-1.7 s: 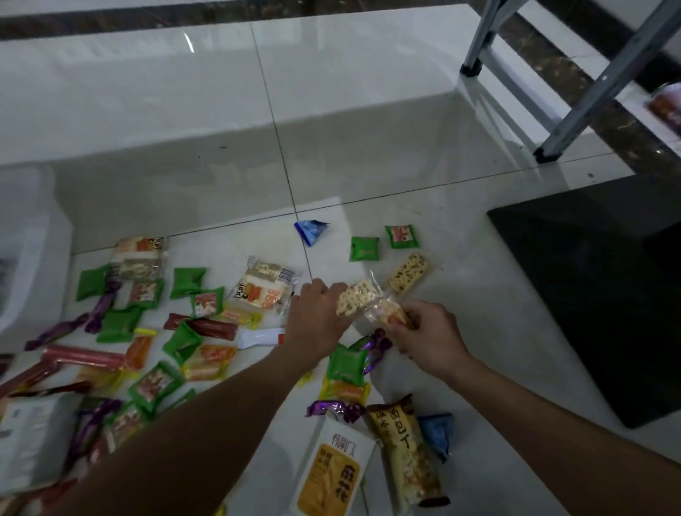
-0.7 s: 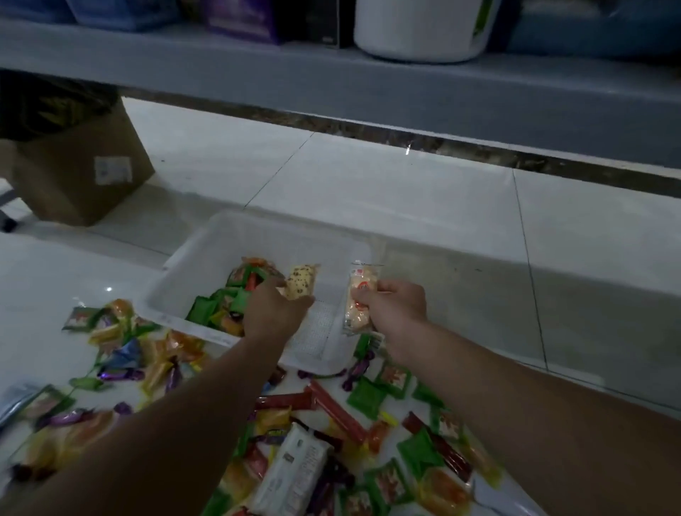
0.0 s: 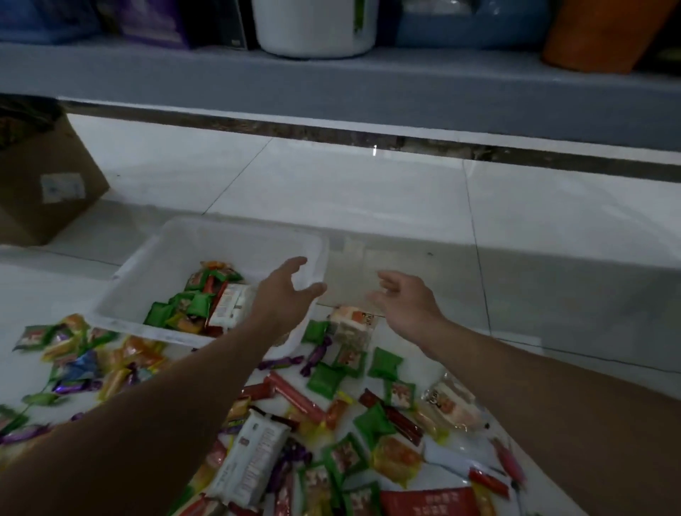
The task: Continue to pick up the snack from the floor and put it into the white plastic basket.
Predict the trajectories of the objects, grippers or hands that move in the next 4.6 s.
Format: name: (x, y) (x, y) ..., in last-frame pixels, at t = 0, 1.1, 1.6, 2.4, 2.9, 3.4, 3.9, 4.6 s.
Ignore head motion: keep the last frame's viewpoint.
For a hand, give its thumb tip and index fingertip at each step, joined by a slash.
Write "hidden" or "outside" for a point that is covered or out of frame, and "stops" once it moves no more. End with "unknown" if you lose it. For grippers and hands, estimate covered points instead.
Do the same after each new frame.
plain green snack packet: (576, 407) (576, 407) (579, 413) (560, 405) (551, 374) (410, 287) (217, 290) hidden
speckled cereal bar in clear wrapper: (668, 482) (668, 482) (618, 454) (604, 465) (615, 437) (488, 322) (304, 271) (264, 295)
green snack packet with picture: (631, 419) (631, 419) (617, 430) (616, 444) (632, 432) (509, 320) (331, 267) (290, 289)
left hand: (325, 279)/(307, 255) (584, 407)/(561, 369) (578, 419)/(572, 397) (562, 414)/(553, 400) (549, 379)/(542, 365) (415, 291)/(404, 278) (225, 291)/(210, 279) (251, 296)/(245, 286)
right hand: (366, 289)/(379, 268) (626, 472)/(612, 392) (591, 453)/(586, 406) (597, 486)/(610, 464) (600, 455)/(640, 452) (472, 336)/(513, 334) (277, 274)/(308, 266) (285, 267)/(302, 254)

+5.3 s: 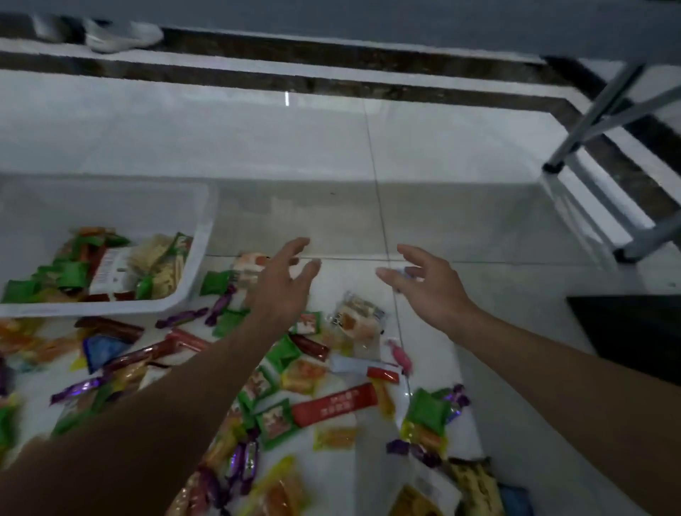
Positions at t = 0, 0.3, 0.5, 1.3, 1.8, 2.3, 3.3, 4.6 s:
plain green snack packet: (428, 410) (428, 410) (428, 410) (440, 392) (442, 371) (345, 279) hidden hidden
blue triangular snack packet: (515, 500) (515, 500) (515, 500) (510, 499) (514, 447) (393, 305) (157, 218) (180, 246)
left hand: (315, 256)/(309, 236) (400, 330)/(398, 309) (431, 366)/(429, 342) (445, 409)/(449, 383) (448, 386)/(449, 361) (352, 294)/(342, 272) (128, 259)/(121, 244) (342, 303)/(321, 280)
right hand: (378, 265)/(396, 243) (472, 339)/(490, 315) (488, 369)/(507, 346) outside/(512, 468) (532, 449)/(524, 439) (400, 313)/(402, 294) (172, 215)/(169, 205) (399, 297)/(413, 263)

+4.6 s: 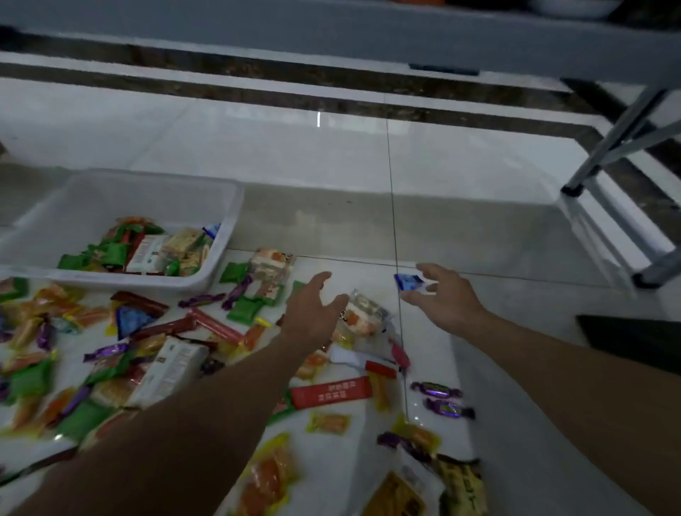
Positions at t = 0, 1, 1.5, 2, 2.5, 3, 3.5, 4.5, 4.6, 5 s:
pair of purple wrapped candies: (443, 400) (420, 371) (432, 364) (429, 354) (427, 353) (423, 323) (339, 265) (218, 220) (217, 223) (195, 244)
yellow and purple wrapped candies: (412, 439) (412, 439) (418, 437) (413, 400) (412, 397) (383, 326) (273, 241) hidden hidden hidden
left hand: (345, 293)/(329, 272) (400, 420)/(403, 375) (414, 438)/(425, 408) (411, 409)/(399, 395) (411, 408)/(407, 393) (387, 339)/(373, 330) (279, 259)/(265, 253) (162, 241)/(157, 231) (162, 241)/(156, 228) (181, 227)/(173, 212)
right hand: (399, 292)/(416, 264) (431, 380)/(433, 376) (435, 371)/(438, 361) (432, 360)/(435, 345) (429, 360)/(433, 346) (420, 331)/(428, 314) (326, 272)/(336, 250) (188, 214)/(202, 203) (190, 216)/(205, 205) (217, 227)/(232, 207)

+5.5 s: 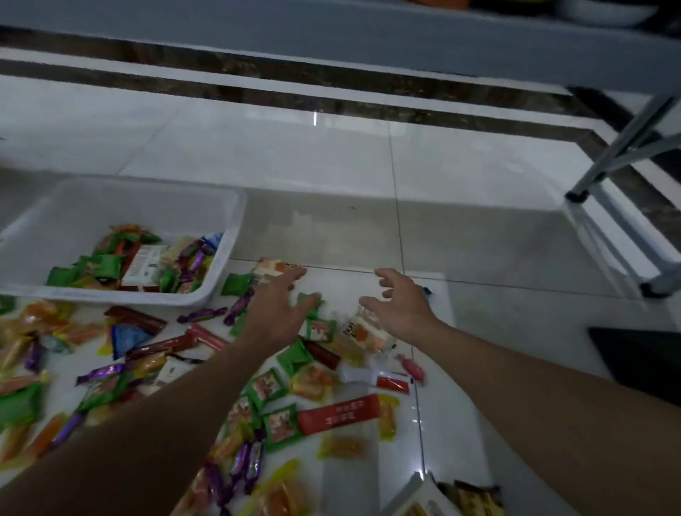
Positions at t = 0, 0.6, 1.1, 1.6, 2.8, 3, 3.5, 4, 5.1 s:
clear snack pack with orange label: (368, 332) (377, 331) (374, 333) (364, 305) (141, 247) (157, 266) stops
pink wrapped candy: (412, 368) (411, 369) (414, 344) (408, 311) (208, 228) (199, 226) (195, 264) stops
left hand: (318, 291)/(306, 267) (382, 324)/(368, 296) (385, 343)/(366, 297) (371, 316)/(355, 272) (131, 250)/(103, 219) (135, 264)/(126, 238) (160, 243)/(144, 225) (310, 243)/(292, 221) (376, 298)/(359, 281)
right hand: (360, 294)/(376, 267) (407, 357)/(414, 339) (416, 339)/(415, 343) (412, 311)/(420, 299) (190, 230)/(191, 226) (178, 220)/(189, 219) (224, 223)/(250, 194) (372, 262)/(400, 228) (407, 296)/(423, 268)

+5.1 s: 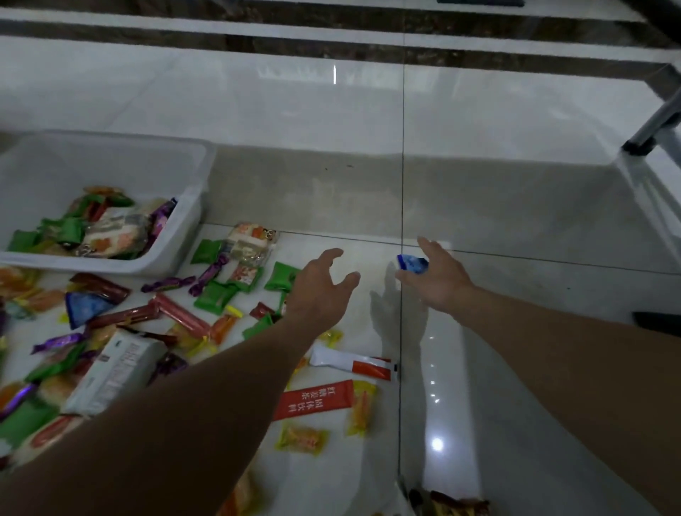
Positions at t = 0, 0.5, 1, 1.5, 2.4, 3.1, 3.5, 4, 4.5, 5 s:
blue triangular snack packet: (412, 264) (405, 288) (407, 304) (386, 252) (129, 198) (147, 229) stops
white and red stick sachet: (352, 363) (352, 363) (366, 357) (311, 259) (57, 183) (92, 210) (109, 224) stops
yellow and brown snack bag: (458, 506) (458, 506) (458, 506) (458, 506) (458, 506) (458, 506) (458, 506) (458, 506) outside outside
left hand: (355, 269)/(339, 248) (363, 301)/(355, 268) (359, 360)/(354, 341) (322, 271)/(315, 281) (64, 185)/(65, 186) (119, 197)/(120, 185) (242, 219)/(242, 195) (390, 341)/(391, 309) (424, 403)/(427, 367) (440, 492)/(447, 419)
right hand: (395, 268)/(420, 235) (413, 296)/(415, 297) (419, 301)/(423, 289) (398, 247)/(406, 238) (121, 182)/(135, 178) (165, 196)/(202, 170) (287, 238)/(332, 210) (426, 395)/(464, 359) outside/(475, 464) (484, 482)/(524, 441)

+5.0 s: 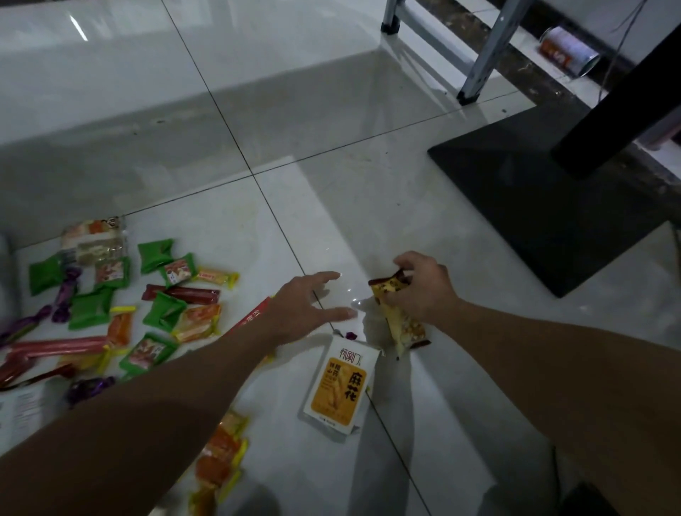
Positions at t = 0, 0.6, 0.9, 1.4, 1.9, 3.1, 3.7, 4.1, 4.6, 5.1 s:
white and orange snack packet: (342, 383) (349, 346) (325, 294) (226, 241) outside outside stops
yellow and brown snack bag: (399, 313) (392, 294) (382, 272) (297, 236) (85, 197) outside stops
small yellow wrapped candy: hidden hidden hidden (350, 292) (350, 292) (350, 292) (350, 292) (350, 292) (343, 293) (332, 257)
left hand: (356, 313)/(343, 273) (349, 347)/(336, 313) (322, 297)/(304, 271) (226, 241)/(194, 224) outside outside (130, 211)/(109, 202) (233, 232)/(210, 221) (286, 262)/(265, 239) (309, 275)/(301, 250)
right hand: (381, 295)/(393, 259) (380, 275)/(393, 247) (371, 250)/(384, 228) (283, 213)/(293, 187) (39, 170)/(57, 132) outside (175, 198)/(184, 157) (287, 249)/(283, 214) (348, 302)/(340, 271) (331, 270)/(335, 254)

